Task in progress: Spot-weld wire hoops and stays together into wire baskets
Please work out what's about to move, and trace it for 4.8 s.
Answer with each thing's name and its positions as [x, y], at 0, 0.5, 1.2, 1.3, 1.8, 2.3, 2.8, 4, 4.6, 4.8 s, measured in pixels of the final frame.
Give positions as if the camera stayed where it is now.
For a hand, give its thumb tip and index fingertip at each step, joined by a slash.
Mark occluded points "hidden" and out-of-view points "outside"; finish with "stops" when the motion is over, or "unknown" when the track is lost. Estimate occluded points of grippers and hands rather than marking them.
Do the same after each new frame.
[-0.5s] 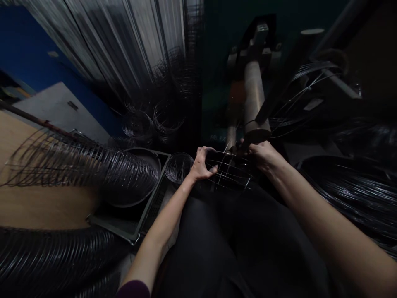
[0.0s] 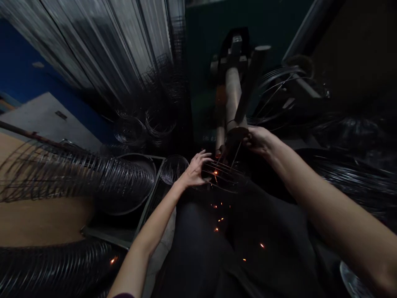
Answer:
round wire basket with arched handles: [225, 172] [218, 179] [253, 239] [260, 275] [251, 296] [247, 288] [248, 281] [245, 243] [241, 244] [240, 243]
left hand: [209, 180]/[211, 160] [207, 161]/[206, 150] [235, 170]/[229, 181] [234, 173]/[227, 183] [231, 200]/[229, 196] [216, 196]/[222, 188] [220, 181]/[217, 174] [215, 158]/[217, 153] [216, 157]/[213, 154] [215, 157]/[212, 155]
right hand: [236, 127]/[241, 131] [226, 156]/[229, 162] [287, 189]/[271, 174] [287, 199]/[272, 188] [266, 209]/[253, 195] [256, 204]/[242, 190] [249, 186]/[236, 175] [238, 160]/[231, 154] [236, 159]/[234, 157] [233, 159]/[232, 158]

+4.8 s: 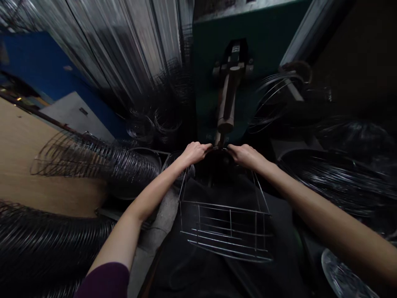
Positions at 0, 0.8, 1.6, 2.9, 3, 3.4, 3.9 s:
round wire basket with arched handles: [226, 220] [234, 220] [218, 179] [199, 165] stops
left hand: [210, 150]/[209, 148] [186, 197]/[193, 206] [200, 166]/[201, 172] [180, 161]/[186, 167] [180, 160]/[186, 166] [180, 156]/[185, 162] [177, 154]/[183, 160]
right hand: [226, 151]/[226, 151] [273, 170]/[269, 173] [348, 279]/[367, 291] [221, 157]/[227, 159] [220, 156]/[226, 158] [220, 152]/[225, 155] [231, 158]/[236, 161]

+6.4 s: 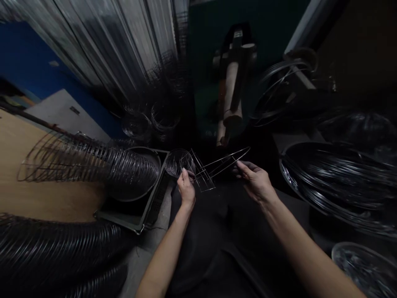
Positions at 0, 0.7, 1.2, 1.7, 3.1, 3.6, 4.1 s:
round wire basket with arched handles: [205, 170] [203, 164] [203, 165] [200, 162] hidden hidden hidden
left hand: [183, 169]/[193, 176] [184, 157]/[192, 167] [183, 154]/[191, 163] [180, 150]/[189, 160] unknown
right hand: [236, 162]/[237, 163] [227, 153]/[232, 155] [225, 150]/[230, 151] [238, 158]/[240, 160] unknown

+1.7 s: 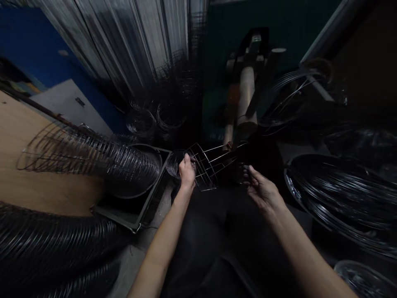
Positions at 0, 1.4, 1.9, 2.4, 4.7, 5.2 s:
round wire basket: hidden hidden hidden [182, 170] [237, 211] [226, 208]

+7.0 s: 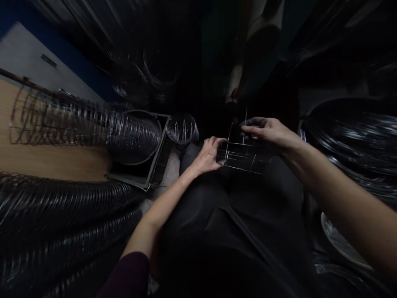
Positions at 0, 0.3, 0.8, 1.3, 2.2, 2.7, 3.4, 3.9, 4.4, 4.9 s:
round wire basket: [241, 157] [238, 142] [234, 129] [227, 122] [228, 119] [232, 123] [236, 168] [239, 170] [239, 170] [236, 159]
U-shaped wire handle hoop: [246, 124] [249, 99] [243, 98] [244, 85] [248, 79] [250, 75] [244, 132] [257, 123] [257, 123] [232, 126]
U-shaped wire handle hoop: hidden hidden hidden hidden hidden hidden hidden [325, 99] [295, 115] [255, 123]
left hand: [225, 161]/[228, 143] [229, 149]/[227, 125] [225, 139]/[227, 112] [224, 130]/[225, 100] [223, 125]/[225, 97] [223, 126]/[224, 102] [229, 162]/[226, 143] [319, 115]/[316, 125] [256, 122]/[254, 117] [222, 163]/[219, 142]
right hand: [237, 128]/[242, 127] [238, 106]/[246, 105] [236, 95]/[244, 96] [234, 81]/[241, 83] [234, 79]/[243, 82] [336, 102]/[337, 104] [371, 142]/[396, 151] [340, 104]/[324, 112] [266, 134]/[271, 136] [246, 122]/[251, 123]

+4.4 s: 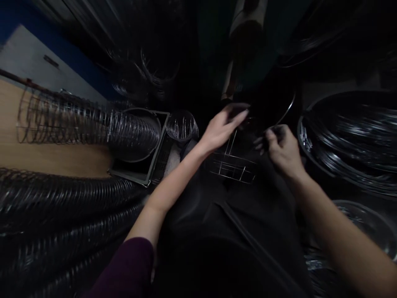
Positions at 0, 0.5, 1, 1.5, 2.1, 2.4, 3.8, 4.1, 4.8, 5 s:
round wire basket: [232, 170] [230, 157] [217, 118] [214, 115] [215, 116] [218, 117] [234, 186] [239, 183] [221, 185] [215, 184]
U-shaped wire handle hoop: [232, 142] [226, 124] [224, 79] [222, 74] hidden hidden hidden hidden [224, 134] [228, 136]
U-shaped wire handle hoop: [287, 111] [247, 120] [240, 80] hidden hidden hidden hidden hidden [238, 134] [242, 145]
left hand: [245, 120]/[244, 114] [217, 160]/[213, 140] [209, 127]/[208, 100] [206, 124]/[206, 96] [204, 122]/[206, 96] [203, 125]/[207, 98] [238, 149]/[240, 143] [239, 143]/[247, 156] [248, 148]/[245, 150] [252, 140]/[252, 146]
right hand: [259, 131]/[264, 133] [238, 120]/[244, 120] [233, 72]/[240, 73] [227, 70]/[237, 73] unknown

